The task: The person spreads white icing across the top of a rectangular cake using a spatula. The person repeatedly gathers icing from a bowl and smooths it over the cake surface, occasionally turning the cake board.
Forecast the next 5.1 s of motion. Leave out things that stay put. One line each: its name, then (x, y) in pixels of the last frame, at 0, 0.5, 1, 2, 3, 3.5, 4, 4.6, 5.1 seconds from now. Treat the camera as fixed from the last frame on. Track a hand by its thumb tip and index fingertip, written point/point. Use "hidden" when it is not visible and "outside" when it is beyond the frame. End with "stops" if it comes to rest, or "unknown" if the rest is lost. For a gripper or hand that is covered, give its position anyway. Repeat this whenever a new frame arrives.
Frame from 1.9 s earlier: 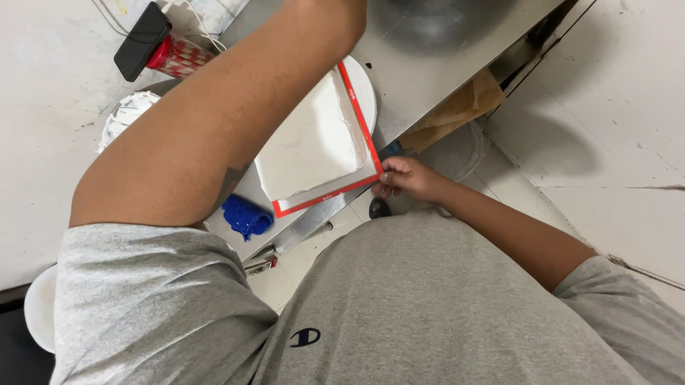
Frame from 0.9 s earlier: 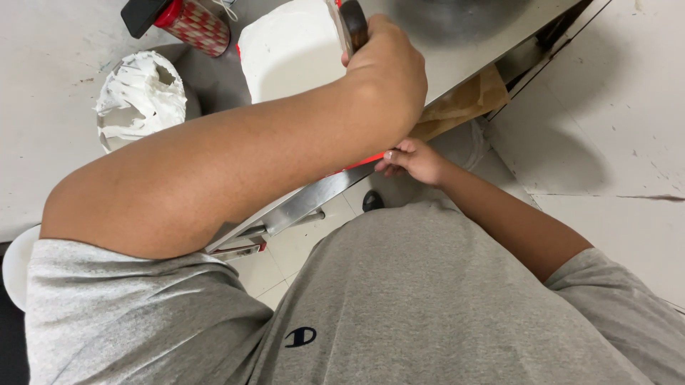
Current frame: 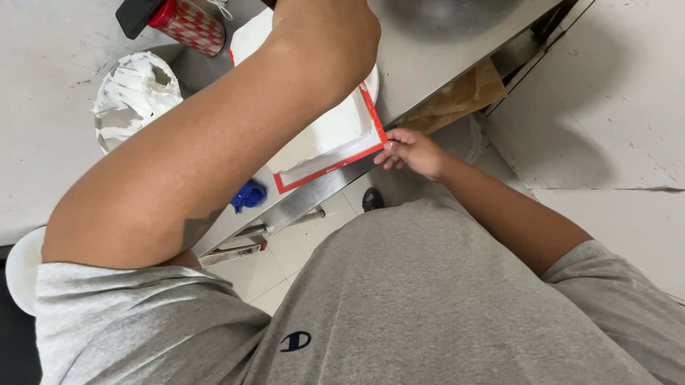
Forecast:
white iced rectangular cake on red-edged board: (310, 107) (297, 85) (311, 94) (296, 76) (303, 84) (308, 89) (307, 86) (329, 92) (330, 91)
metal icing spatula with wooden handle: (328, 63) (309, 61) (314, 64) (345, 19) outside (344, 84) (313, 49) outside outside
round white cake turntable: (371, 83) (360, 44) (350, 29) (302, 18) (315, 21) (319, 24) hidden hidden hidden
left hand: (322, 66)/(331, 54) (339, 120)/(344, 116) (339, 78)/(325, 83) (375, 72)/(374, 55) (383, 45)/(382, 33) (349, 151)/(364, 125) (349, 105)/(352, 88) (370, 18)/(375, 7) outside
right hand: (389, 144)/(378, 146) (388, 144)/(378, 147) (409, 105)/(401, 101) (384, 136)/(375, 132) (382, 138)/(372, 131) (384, 133)/(377, 125) (421, 112)/(414, 102) (369, 158)/(361, 151) (372, 162)/(362, 159)

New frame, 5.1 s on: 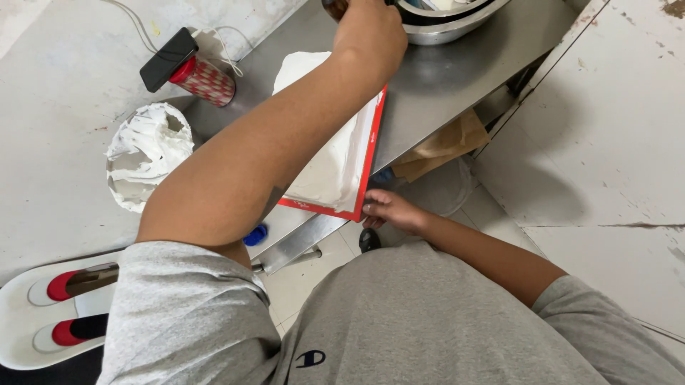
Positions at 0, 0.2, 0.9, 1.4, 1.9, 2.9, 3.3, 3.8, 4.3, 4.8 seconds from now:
white iced rectangular cake on red-edged board: (326, 144) (326, 141) (318, 131) (313, 132) (316, 128) (327, 120) (331, 121) (311, 121) (303, 123) (304, 126)
metal icing spatula with wooden handle: (340, 11) (338, 7) (317, 83) (317, 128) (316, 151) (260, 148) (267, 156) (311, 84) (332, 62) (324, 111)
left hand: (361, 60)/(372, 44) (358, 55)/(364, 41) (338, 128)/(342, 116) (333, 182)/(337, 163) (328, 213)/(335, 193) (256, 166)/(266, 164) (269, 170)/(277, 173) (344, 122)/(340, 115) (356, 101)/(357, 89) (341, 159)/(345, 139)
right hand: (365, 207)/(356, 204) (368, 206)/(359, 203) (373, 201)/(366, 198) (376, 199)/(369, 196) (378, 195)/(374, 197) (392, 188)/(383, 181) (418, 151)/(413, 143) (375, 188)/(368, 186) stops

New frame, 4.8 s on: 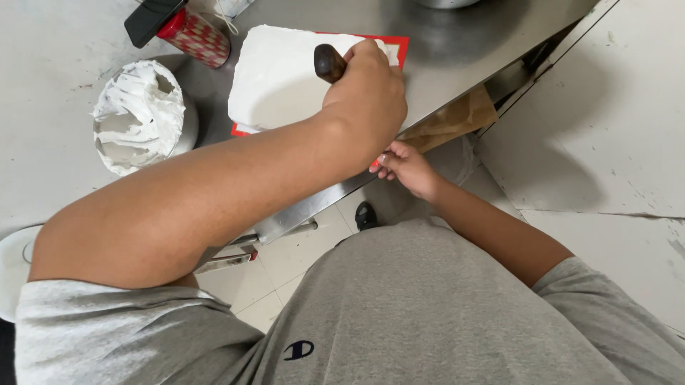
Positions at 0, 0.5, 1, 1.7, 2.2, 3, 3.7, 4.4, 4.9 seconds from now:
white iced rectangular cake on red-edged board: (308, 88) (315, 89) (310, 104) (316, 93) (329, 95) (320, 99) (315, 105) stops
metal icing spatula with wooden handle: (336, 70) (277, 106) (124, 168) (136, 160) (148, 183) (144, 171) (150, 179) stops
round white cake turntable: hidden hidden (303, 161) (286, 148) (283, 141) (271, 134) (266, 141) stops
left hand: (353, 126)/(358, 104) (294, 131)/(297, 121) (107, 193)/(107, 171) (134, 174)/(127, 171) (160, 195)/(138, 194) (157, 178)/(155, 179) (257, 187)/(243, 181) (254, 187)/(243, 182) (261, 181)/(256, 180)
right hand: (381, 156)/(375, 157) (391, 150)/(383, 149) (393, 159)/(388, 153) (409, 152)/(404, 145) (435, 138)/(423, 131) (424, 137)/(412, 141) (438, 157)/(439, 106) (429, 162)/(438, 101) (441, 154)/(447, 92)

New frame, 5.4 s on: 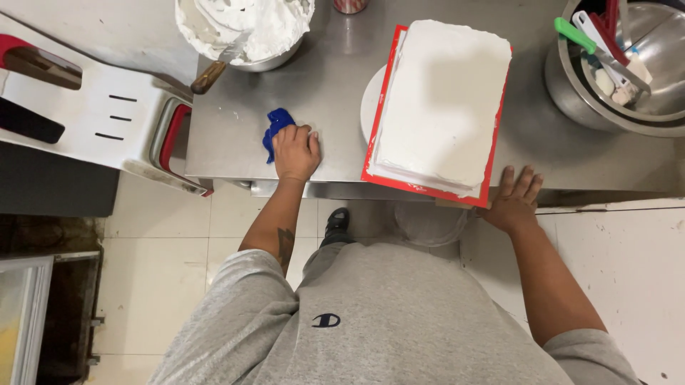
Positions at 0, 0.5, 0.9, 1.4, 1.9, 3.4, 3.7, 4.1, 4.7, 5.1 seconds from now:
white iced rectangular cake on red-edged board: (441, 107) (441, 107) (441, 107) (441, 107) (441, 107) (441, 107) (441, 107) (441, 107) (450, 114) (443, 134)
metal icing spatula with wooden handle: (230, 53) (230, 53) (230, 53) (219, 65) (208, 61) (216, 115) (186, 87) (227, 76) (249, 80) (237, 80)
left hand: (315, 135)/(309, 129) (317, 135)/(311, 128) (220, 85)/(191, 58) (214, 101)/(206, 77) (190, 93)/(189, 85) (205, 171)/(203, 141) (164, 154)/(160, 120) (225, 131)/(228, 121) (246, 121)/(248, 107) (227, 123)/(226, 103)
right hand: (473, 211)/(512, 167) (473, 207)/(513, 172) (472, 211)/(495, 176) (475, 204)/(501, 171) (481, 206)/(504, 179) (488, 204)/(530, 173) (497, 214)/(523, 182) (512, 200)/(530, 168) (522, 161)/(513, 161) (513, 171)/(511, 166)

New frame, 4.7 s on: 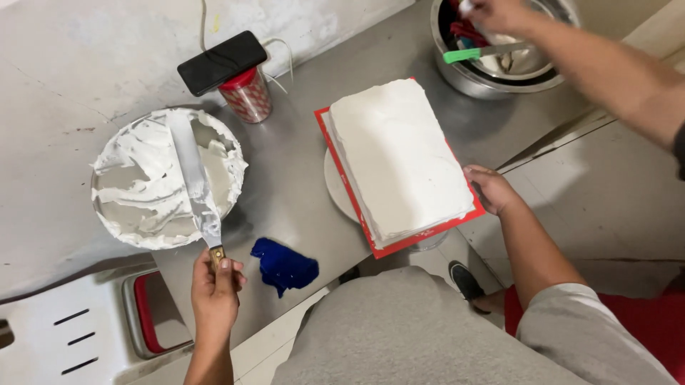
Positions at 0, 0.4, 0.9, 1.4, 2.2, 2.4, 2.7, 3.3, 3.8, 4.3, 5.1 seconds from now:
white iced rectangular cake on red-edged board: (398, 163) (394, 177) (384, 173) (384, 173) (397, 163) (388, 163) (388, 163) (393, 166) (391, 161) (385, 156) (348, 173)
metal icing spatula with wooden handle: (208, 219) (200, 226) (267, 204) (272, 205) (324, 186) (321, 191) (316, 183) (311, 167) (300, 170) (305, 167) (420, 147)
round white cake turntable: (338, 186) (330, 193) (322, 171) (322, 171) (332, 172) (325, 174) (322, 174) (326, 176) (329, 189) (333, 195) (374, 213)
left hand: (225, 260)/(218, 244) (210, 273)/(197, 254) (282, 240)/(273, 225) (286, 243)/(275, 230) (323, 230)/(314, 206) (320, 231)/(311, 209) (320, 221)/(305, 200) (313, 204)/(300, 180) (303, 209)/(295, 188) (309, 205)/(295, 190) (394, 173)/(411, 154)
right hand: (467, 171)/(458, 173) (462, 180)/(457, 176) (449, 183)/(451, 160) (441, 185)/(442, 161) (449, 175)/(440, 172) (442, 169)/(436, 170) (440, 169)/(434, 172) (447, 183)/(438, 182) (453, 171)/(444, 173) (435, 228)/(421, 223) (439, 199)/(433, 186)

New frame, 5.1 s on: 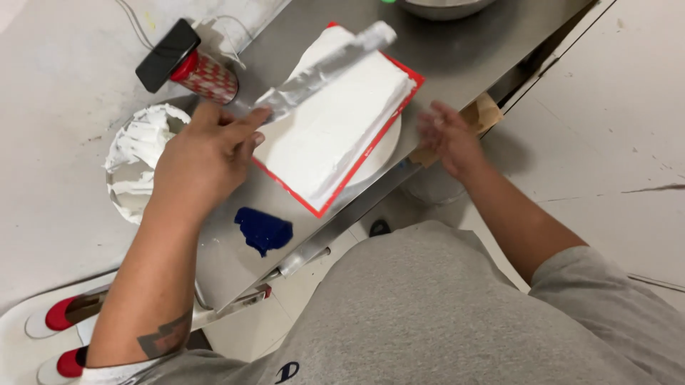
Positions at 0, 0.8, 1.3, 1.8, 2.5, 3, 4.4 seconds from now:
white iced rectangular cake on red-edged board: (332, 120) (326, 126) (323, 132) (321, 138) (323, 139) (323, 145) (318, 132)
metal icing spatula with wooden handle: (284, 98) (321, 3) hidden hidden (333, 48) (343, 70) hidden
round white cake turntable: (381, 152) (383, 100) (380, 100) (376, 107) (376, 105) (375, 105) hidden
left hand: (257, 139)/(268, 112) outside unknown
right hand: (438, 121)/(433, 105) (410, 176)/(395, 167) (407, 180)/(394, 170) (408, 183)/(393, 174) (409, 179)/(394, 171) (407, 175)/(392, 168) (396, 155)/(382, 149)

